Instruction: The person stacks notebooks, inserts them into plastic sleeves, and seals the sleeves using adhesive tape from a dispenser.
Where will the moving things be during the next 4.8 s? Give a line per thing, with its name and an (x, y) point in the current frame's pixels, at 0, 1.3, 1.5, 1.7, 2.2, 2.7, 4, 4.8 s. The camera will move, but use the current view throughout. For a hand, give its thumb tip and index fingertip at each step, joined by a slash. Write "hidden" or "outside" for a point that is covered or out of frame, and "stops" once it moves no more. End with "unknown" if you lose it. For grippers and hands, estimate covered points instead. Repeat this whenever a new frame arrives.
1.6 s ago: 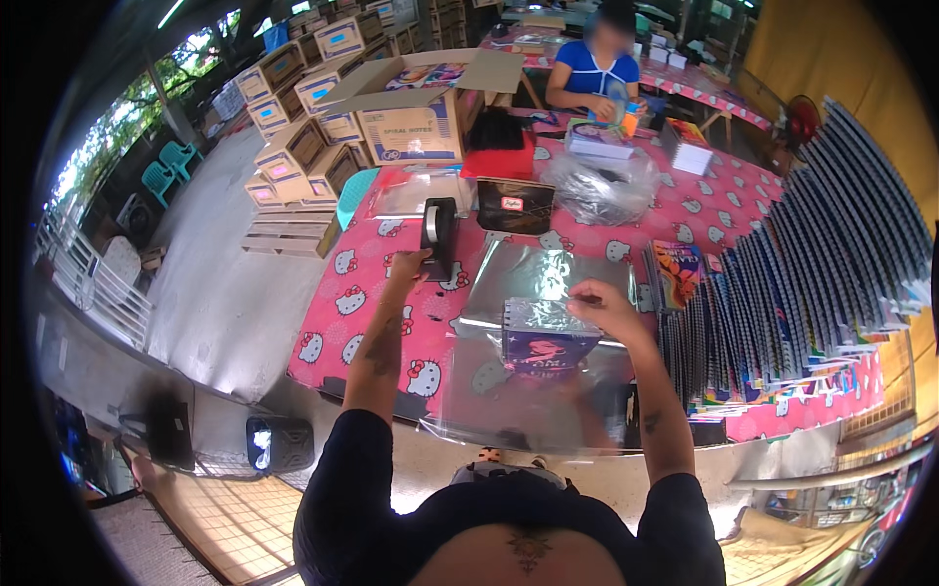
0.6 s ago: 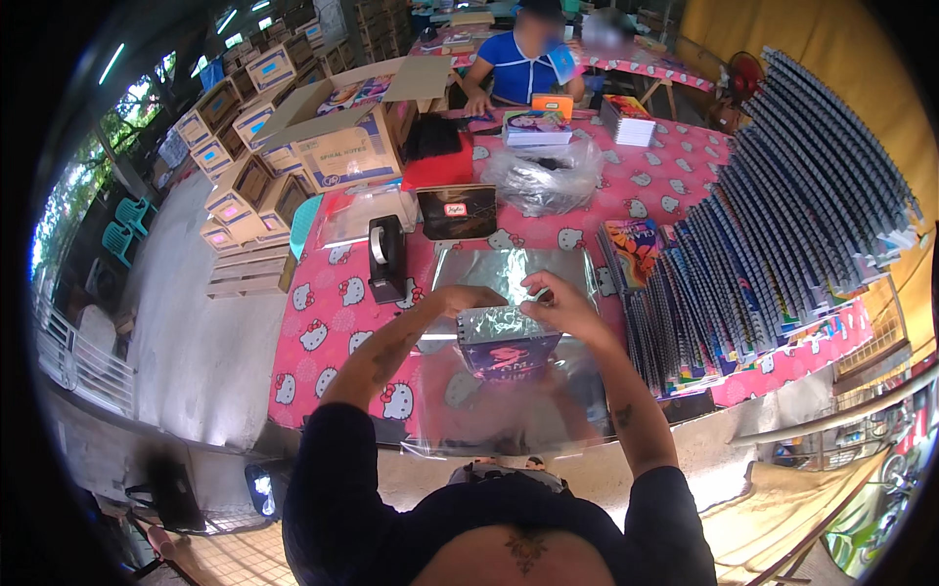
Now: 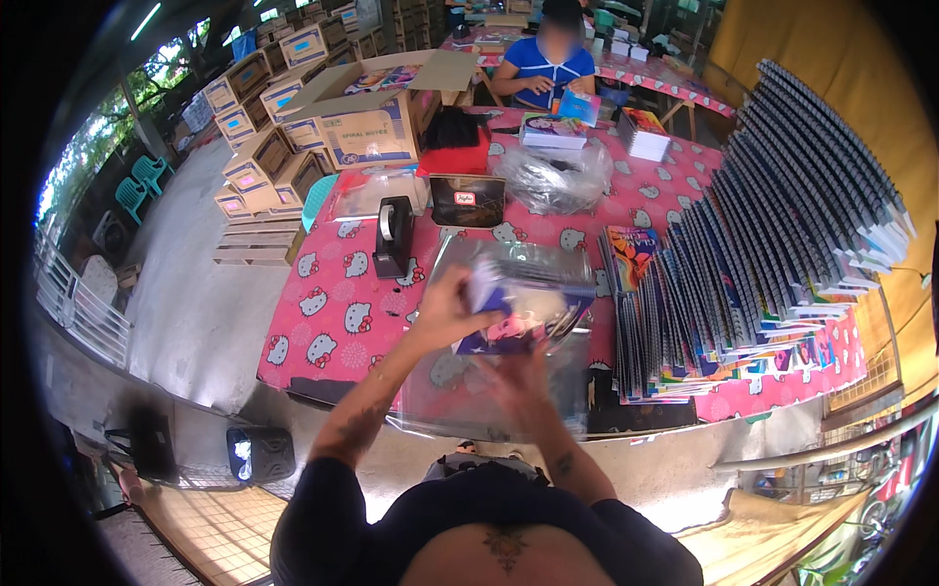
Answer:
plastic-wrapped purple notebook bundle: (521, 314) (482, 341) (486, 344) (493, 345) (492, 343) (499, 341) stops
left hand: (498, 321)/(479, 284) (376, 272)/(374, 271) (436, 289)/(445, 279) (457, 293)/(471, 275) (450, 287)/(467, 275) (482, 293)/(490, 291) (472, 262)/(470, 231) (482, 343)/(488, 319)
right hand: (543, 338)/(510, 320) (458, 326)/(468, 294) (454, 323)/(467, 289) (465, 328)/(473, 302) (499, 332)/(499, 308) (557, 328)/(594, 294) (525, 289)/(524, 259) (520, 337)/(525, 324)

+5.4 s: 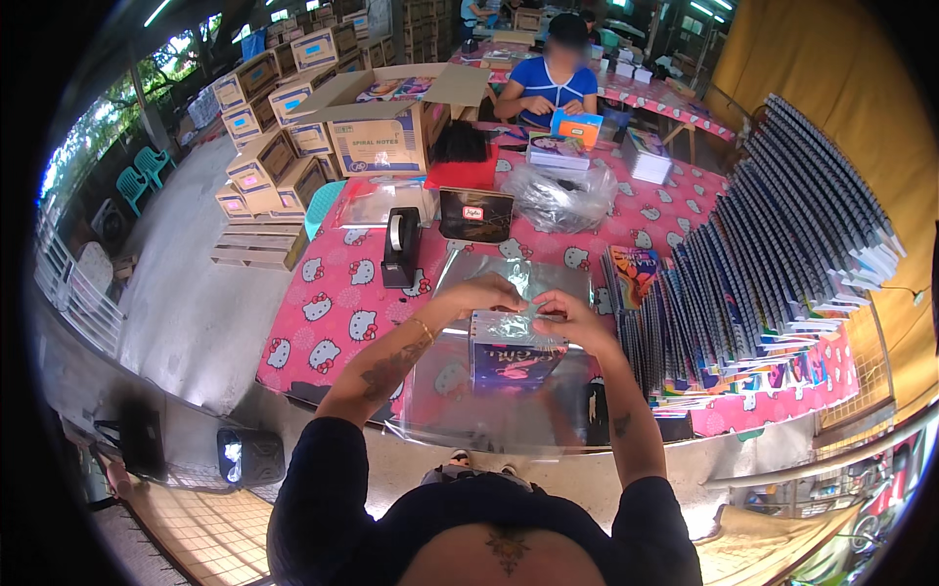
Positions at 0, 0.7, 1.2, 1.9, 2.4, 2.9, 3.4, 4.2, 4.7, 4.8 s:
plastic-wrapped purple notebook bundle: (515, 353) (523, 355) (515, 358) (436, 323) (316, 256) (325, 260) stops
purple and blue spiral notebook bundle: hidden hidden hidden hidden hidden (854, 187) (857, 205) (859, 181) (858, 147) (853, 130)
left hand: (523, 307)/(523, 302) (394, 272)/(395, 276) (516, 317)/(510, 312) (412, 324)/(404, 310) (319, 270)/(315, 263) (664, 169)/(672, 89) (791, 224)/(843, 146) (795, 215)/(829, 126) (803, 173)/(812, 87) (808, 166)/(805, 72)
right hand: (534, 325)/(535, 304) (544, 321)/(542, 306) (533, 322)/(533, 303) (503, 306)/(512, 275) (534, 383)/(536, 359) (874, 329)/(891, 317) (874, 276)/(879, 253) (896, 224)/(906, 195) (879, 188)/(892, 152) (881, 172)/(890, 140)

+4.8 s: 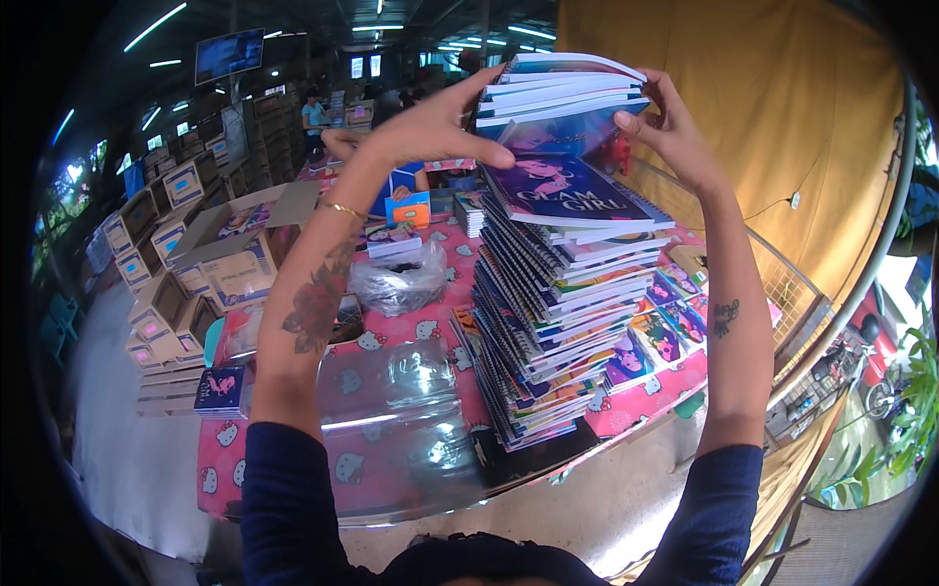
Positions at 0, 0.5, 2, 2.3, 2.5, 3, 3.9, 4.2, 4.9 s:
purple and blue spiral notebook bundle: (560, 100) (438, 49) (244, 450) (252, 451) (249, 446) (257, 453) (361, 430) (392, 422) (387, 424)
left hand: (509, 164)/(507, 79) (420, 73)/(390, 12) (279, 464)/(233, 413) (269, 476)/(234, 420) (269, 463)/(231, 410) (265, 464)/(233, 421) (336, 424)/(343, 426) (369, 414)/(369, 428) (358, 501)/(354, 492)
right hand: (615, 115)/(630, 79) (654, 8)/outside (274, 470)/(270, 429) (273, 469)/(267, 427) (271, 465)/(265, 421) (287, 480)/(277, 437) (443, 441)/(438, 401) (445, 425)/(440, 400) (447, 481)/(443, 476)

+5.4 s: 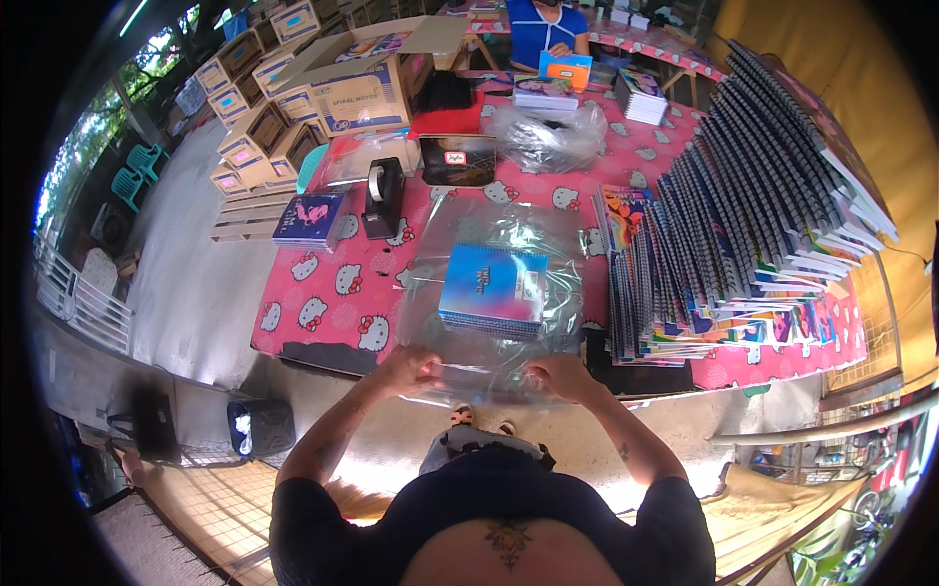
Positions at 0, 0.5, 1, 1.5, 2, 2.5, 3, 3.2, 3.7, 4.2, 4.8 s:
clear plastic wrapping sheet: (493, 303) (493, 283) (496, 277) (494, 274) (497, 273) (499, 269) (491, 283) stops
left hand: (437, 366)/(441, 359) (419, 322)/(418, 312) (439, 278)/(442, 283) (418, 277)/(422, 279) (493, 222)/(494, 219) (499, 214)/(506, 203) (492, 294)/(496, 285) (493, 297)/(496, 288) (490, 297)/(495, 286) (453, 297)/(447, 272) (372, 226)/(377, 231)
right hand: (528, 378)/(528, 365) (566, 317)/(565, 313) (557, 288)/(552, 292) (488, 326)/(497, 304) (462, 342)/(467, 306) (465, 342)/(469, 305) (466, 337)/(473, 304) (471, 335)/(475, 304) (566, 305)/(562, 281) (499, 328)/(503, 296) (504, 334)/(508, 302)

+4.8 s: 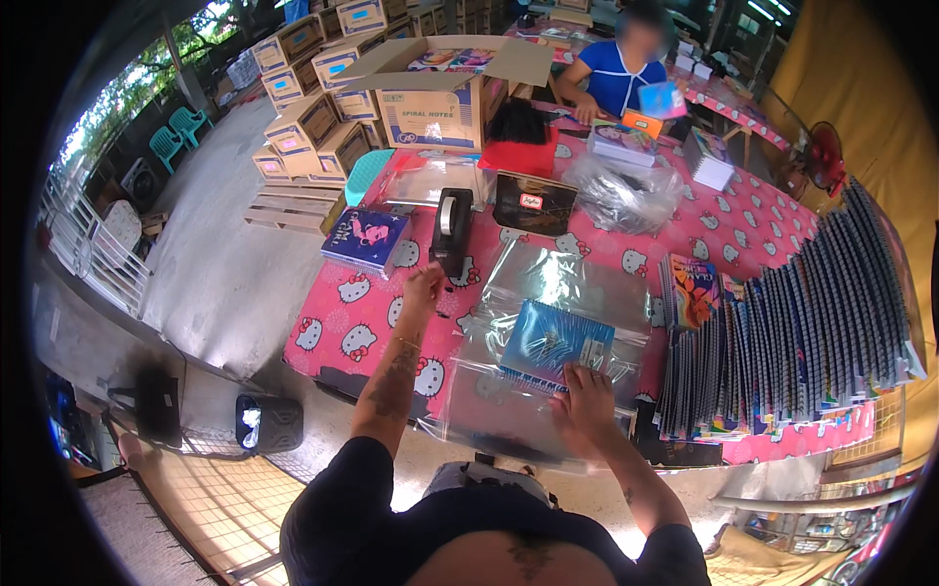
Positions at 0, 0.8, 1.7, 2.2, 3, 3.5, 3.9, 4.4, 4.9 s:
clear plastic wrapping sheet: (558, 347) (566, 349) (561, 334) (554, 336) (546, 325) (552, 333) (556, 322) (553, 325) (555, 333)
left hand: (434, 261)/(438, 266) (556, 363)/(531, 356) (463, 292)/(463, 276) (439, 242)/(439, 242) (516, 296)/(524, 277) (568, 309)/(574, 298) (549, 288)/(543, 252) (557, 272)/(551, 252) (536, 329)/(540, 285)
right hand: (560, 397)/(570, 367) (552, 396)/(565, 366) (623, 324)/(611, 307) (539, 348)/(545, 314) (522, 340)/(527, 295) (570, 361)/(567, 333) (589, 278)/(591, 255) (570, 279)/(564, 266) (581, 322)/(577, 286)

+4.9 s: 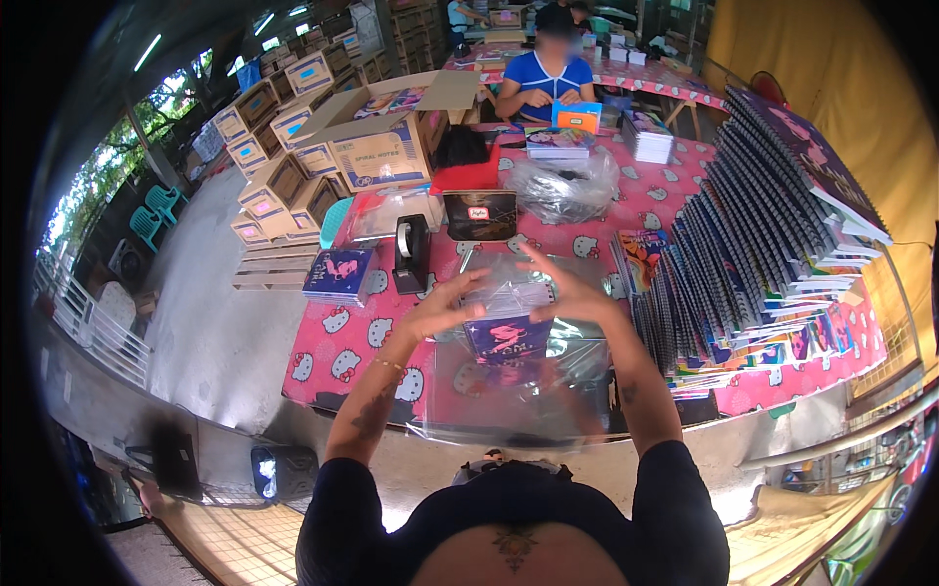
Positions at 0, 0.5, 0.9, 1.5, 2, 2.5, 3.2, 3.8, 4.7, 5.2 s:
purple and blue spiral notebook bundle: (508, 325) (510, 324) (513, 324) (515, 325) (512, 325) (516, 324) (512, 337) (496, 327) (488, 329) (501, 339)
clear plastic wrapping sheet: (508, 318) (509, 315) (512, 317) (514, 321) (512, 321) (516, 322) (511, 325) (496, 319) (488, 320) (501, 329)
left hand: (486, 315)/(486, 279) (496, 319)/(490, 281) (496, 273)/(495, 269) (407, 281)/(409, 281) (507, 281)/(497, 281) (522, 316)/(512, 274) (466, 325)/(454, 287) (401, 267)/(401, 268) (451, 284)/(456, 280) (521, 307)/(523, 275)
right hand: (524, 300)/(516, 269) (523, 305)/(527, 285) (524, 297)/(523, 285) (529, 293)/(531, 284) (525, 294)/(524, 283) (521, 300)/(527, 271) (537, 339)/(541, 308) (474, 310)/(477, 294) (496, 312)/(502, 274) (519, 348)/(510, 323)

